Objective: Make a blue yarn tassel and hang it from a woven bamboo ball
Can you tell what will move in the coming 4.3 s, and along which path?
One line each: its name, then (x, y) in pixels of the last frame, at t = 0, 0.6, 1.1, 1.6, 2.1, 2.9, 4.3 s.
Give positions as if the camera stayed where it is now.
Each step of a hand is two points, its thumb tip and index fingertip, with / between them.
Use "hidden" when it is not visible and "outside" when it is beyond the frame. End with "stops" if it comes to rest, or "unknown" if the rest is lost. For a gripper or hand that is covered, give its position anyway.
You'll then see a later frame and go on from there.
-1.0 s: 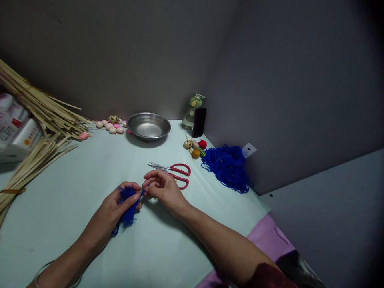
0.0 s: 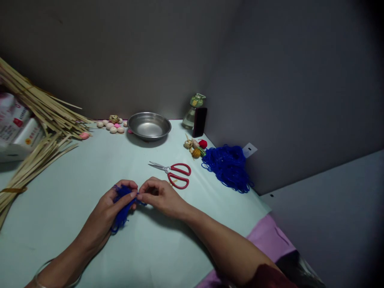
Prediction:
left hand: (140, 190)/(135, 187) (141, 190)/(136, 188) (140, 191)/(137, 190) (142, 193)/(138, 195) (140, 191)/(137, 195) (141, 193)/(136, 195) (135, 184)/(135, 187)
right hand: (133, 196)/(139, 197) (135, 189)/(145, 200) (134, 192)/(141, 193) (139, 198)/(140, 195) (141, 199)/(141, 195) (130, 201)/(141, 196) (137, 195)/(143, 193)

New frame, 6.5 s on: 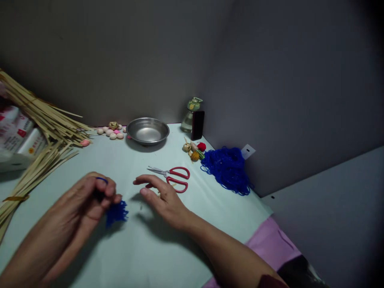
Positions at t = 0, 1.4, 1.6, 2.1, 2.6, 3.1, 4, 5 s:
blue yarn tassel: (116, 213) (138, 208) (139, 205) (146, 198) (142, 193) (137, 212) (131, 202) (146, 198)
right hand: (138, 192)/(132, 184) (130, 206)/(133, 206) (141, 191)/(142, 194) (142, 188)/(145, 187) (141, 193)/(140, 190) (135, 205)/(125, 196) (132, 204)/(131, 202) (129, 202)/(136, 196)

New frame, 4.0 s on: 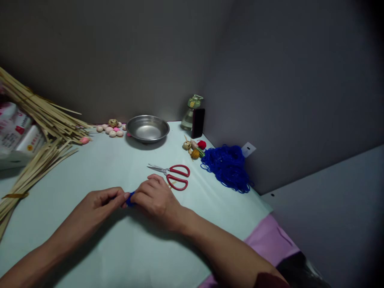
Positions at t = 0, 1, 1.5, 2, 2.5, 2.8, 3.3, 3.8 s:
blue yarn tassel: (131, 200) (146, 196) (139, 188) (146, 186) (152, 184) (143, 197) (136, 198) (128, 190)
left hand: (133, 196)/(120, 210) (136, 198)/(131, 207) (133, 198)/(128, 206) unknown
right hand: (132, 202)/(131, 200) (129, 199)/(136, 194) (149, 176)/(153, 171) (124, 218)/(122, 206) (143, 182)/(141, 183) (132, 202)/(131, 202) (141, 188)/(140, 189) (177, 176)/(171, 175)

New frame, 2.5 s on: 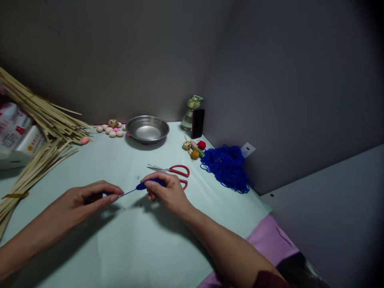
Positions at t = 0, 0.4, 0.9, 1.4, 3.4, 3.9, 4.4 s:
blue yarn tassel: (152, 184) (143, 196) (136, 198) (128, 190) (119, 189) (125, 193) hidden
red-handled scissors: (169, 172) (169, 172) (169, 172) (168, 172) (146, 196) (145, 199) (146, 200)
left hand: (118, 196)/(120, 197) (116, 204)/(120, 181) (138, 205)/(145, 197) (131, 191)/(132, 204) (119, 186)/(121, 197) (127, 190)/(125, 209) unknown
right hand: (142, 182)/(140, 183) (132, 202)/(131, 202) (141, 187)/(140, 189) (177, 176)/(170, 175) (142, 215)/(133, 193) (141, 218)/(132, 197) (143, 224)/(130, 198)

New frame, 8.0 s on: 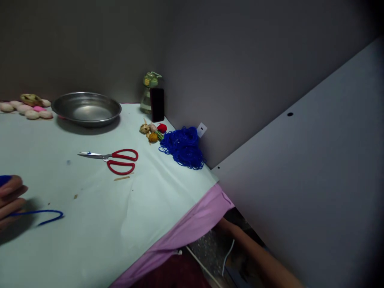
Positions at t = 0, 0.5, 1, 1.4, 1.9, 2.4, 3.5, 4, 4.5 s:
blue yarn tassel: hidden hidden (4, 184) outside (27, 190) (102, 180) hidden (108, 184) (106, 184)
woven bamboo ball: (145, 129) (145, 129) (145, 129) (145, 129) (145, 129) (145, 129) (137, 128) (68, 177) (75, 182)

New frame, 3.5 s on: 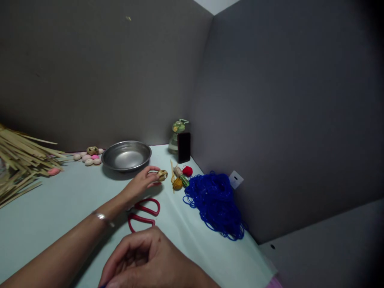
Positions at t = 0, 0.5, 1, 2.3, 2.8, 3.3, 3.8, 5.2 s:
blue yarn tassel: hidden (120, 269) (120, 263) (118, 268) (117, 266) (119, 264) (121, 263) (124, 255)
woven bamboo ball: (162, 175) (88, 237) (91, 245) (96, 251) (99, 250) (101, 253) (101, 253) (93, 250)
thin bamboo stick: (172, 173) (172, 173) (172, 173) (172, 173) (172, 173) (172, 173) (172, 173) (156, 176)
left hand: (161, 173)/(163, 170) (82, 232)/(92, 226) (76, 240)/(93, 233) (82, 245)/(96, 241) (85, 243)/(98, 243) (85, 244)/(103, 236) (87, 248)/(100, 243) (83, 244)/(95, 238)
right hand: outside/(102, 284) (112, 238)/(109, 242) (106, 246)/(103, 253) (98, 253)/(102, 246) (97, 251)/(100, 247) (105, 242)/(106, 242) (107, 243)/(104, 242) (157, 198)/(156, 189)

